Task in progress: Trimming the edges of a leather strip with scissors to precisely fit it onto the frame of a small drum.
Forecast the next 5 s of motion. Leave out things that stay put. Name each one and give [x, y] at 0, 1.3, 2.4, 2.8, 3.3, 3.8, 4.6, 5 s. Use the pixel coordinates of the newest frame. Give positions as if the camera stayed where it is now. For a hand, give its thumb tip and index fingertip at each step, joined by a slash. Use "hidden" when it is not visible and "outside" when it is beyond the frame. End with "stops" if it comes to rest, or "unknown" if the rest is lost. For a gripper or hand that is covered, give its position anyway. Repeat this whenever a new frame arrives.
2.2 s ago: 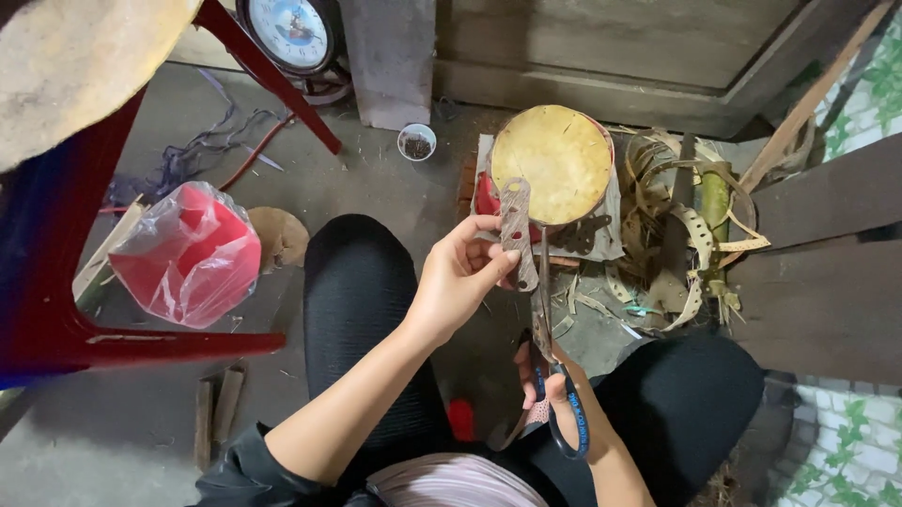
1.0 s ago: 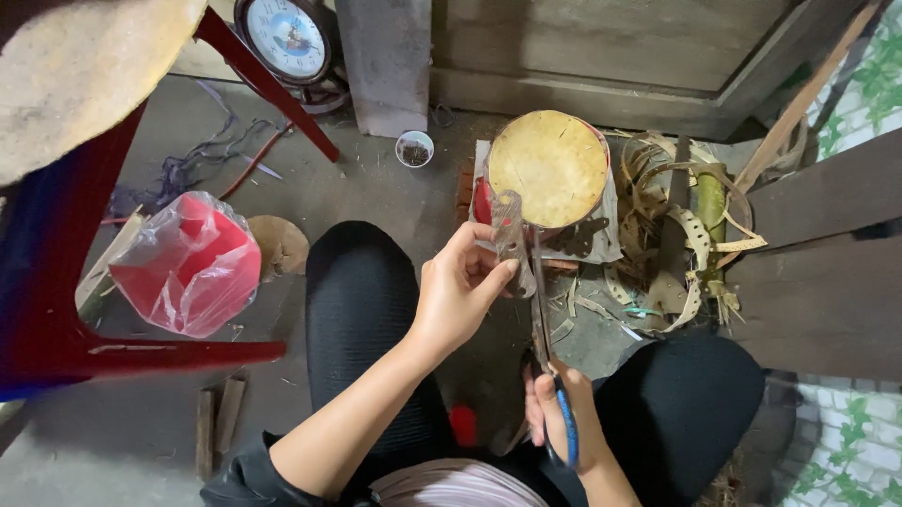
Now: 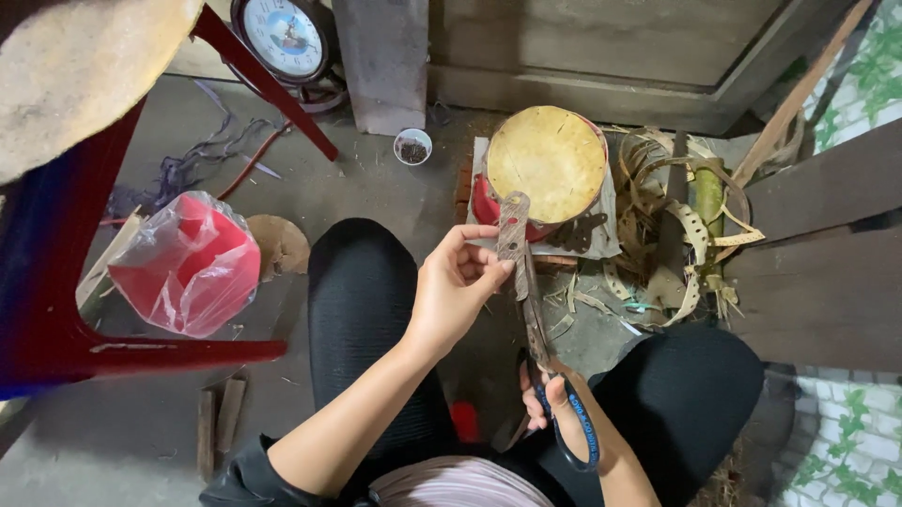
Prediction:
short brown perforated leather strip: [513, 245] [516, 246] [514, 257] [516, 257] [513, 264] [503, 271] [504, 277] [506, 280]
left hand: [505, 270]/[497, 237] [509, 281]/[505, 272] [509, 290]/[503, 283] [513, 292]/[505, 288] [511, 295]/[499, 293] [497, 271]/[493, 276] [504, 282]/[488, 291] [503, 284]/[489, 291]
right hand: [557, 378]/[517, 387] [550, 386]/[531, 403] [550, 375]/[526, 390] [548, 372]/[520, 386] [543, 369]/[516, 384] [538, 379]/[531, 398] [529, 371]/[521, 385] [536, 377]/[532, 397]

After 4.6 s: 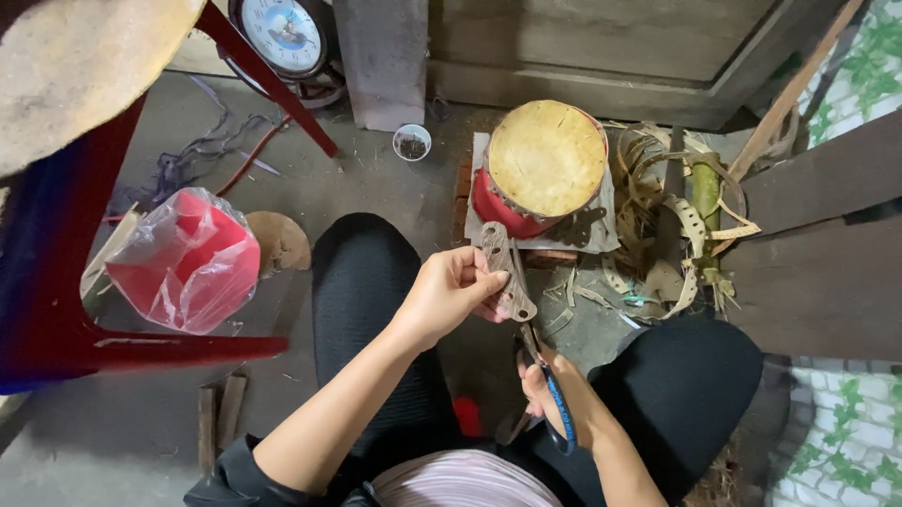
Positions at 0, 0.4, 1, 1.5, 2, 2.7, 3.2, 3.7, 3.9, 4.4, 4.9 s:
short brown perforated leather strip: [503, 273] [505, 277] [506, 280] [512, 283] [508, 293] [511, 303] [514, 303] [518, 303] [516, 304] [520, 311] [521, 315]
left hand: [503, 278]/[488, 287] [502, 280]/[488, 287] [502, 285]/[487, 292] [509, 289]/[495, 296] [496, 278]/[487, 287] [501, 287]/[493, 296] [504, 287]/[491, 295] [509, 288]/[504, 292] [502, 275]/[496, 288] [504, 280]/[494, 300] [507, 284]/[499, 303]

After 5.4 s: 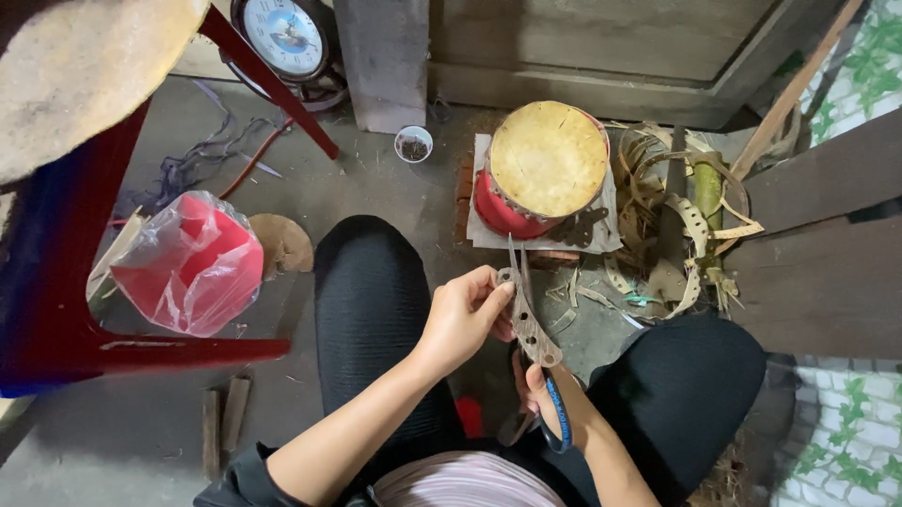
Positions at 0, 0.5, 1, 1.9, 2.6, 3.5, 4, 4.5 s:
short brown perforated leather strip: [524, 320] [527, 327] [531, 329] [526, 335] [493, 306] [479, 247] [547, 268] [544, 286]
large scissors with black and blue handles: [533, 358] [533, 360] [534, 361] [538, 359] [554, 355] [534, 347] [524, 342] [524, 342]
left hand: [509, 288]/[501, 307] [514, 298]/[506, 315] [518, 299]/[511, 316] [516, 302]/[504, 318] [485, 277]/[479, 286] [449, 234]/[458, 244] [503, 324]/[508, 312] [506, 311]/[506, 282]
right hand: [533, 366]/[509, 379] [533, 372]/[507, 367] [530, 366]/[501, 350] [525, 364]/[512, 377] [545, 360]/[553, 393] [541, 258]/[495, 274] [564, 284]/[574, 283] [554, 286]/[561, 289]

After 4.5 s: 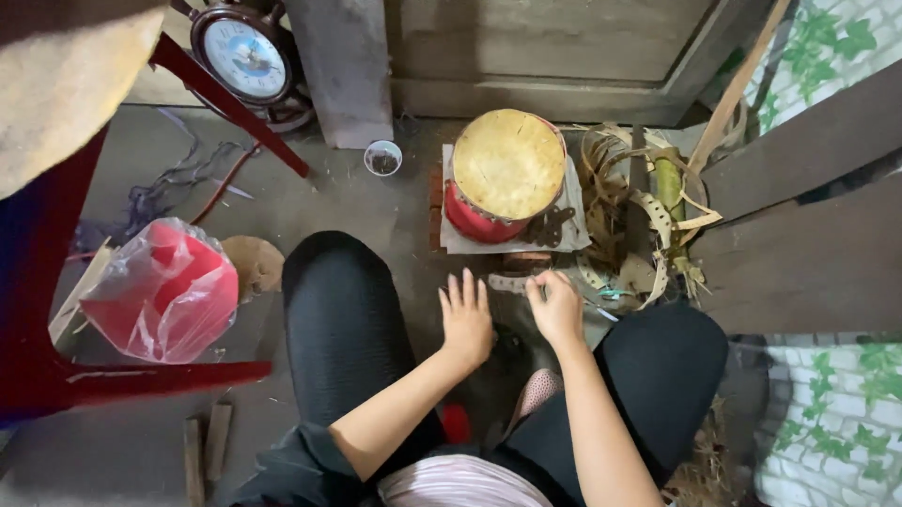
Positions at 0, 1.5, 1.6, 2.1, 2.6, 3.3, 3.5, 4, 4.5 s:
short brown perforated leather strip: [519, 284] [395, 188] [396, 188] [394, 188] [392, 189] [312, 145] [317, 183] [399, 181] [467, 220]
large scissors with black and blue handles: [507, 346] [498, 340] [498, 338] [551, 331] [583, 325] [604, 329] [604, 329] hidden hidden
left hand: [483, 312]/[482, 284] [389, 190]/[391, 178] [390, 191]/[390, 178] [389, 198]/[387, 178] [394, 191]/[385, 176] [315, 156]/[307, 139] [321, 177]/[309, 153] [409, 193]/[409, 184] [455, 236]/[464, 225]
right hand: [528, 283]/[535, 286] [505, 338]/[513, 336] [504, 336]/[512, 334] [565, 320]/[566, 325] [576, 302]/[586, 300] [797, 352]/[768, 352] [759, 347]/[745, 337] [626, 294]/[646, 257] [483, 239]/[469, 183]

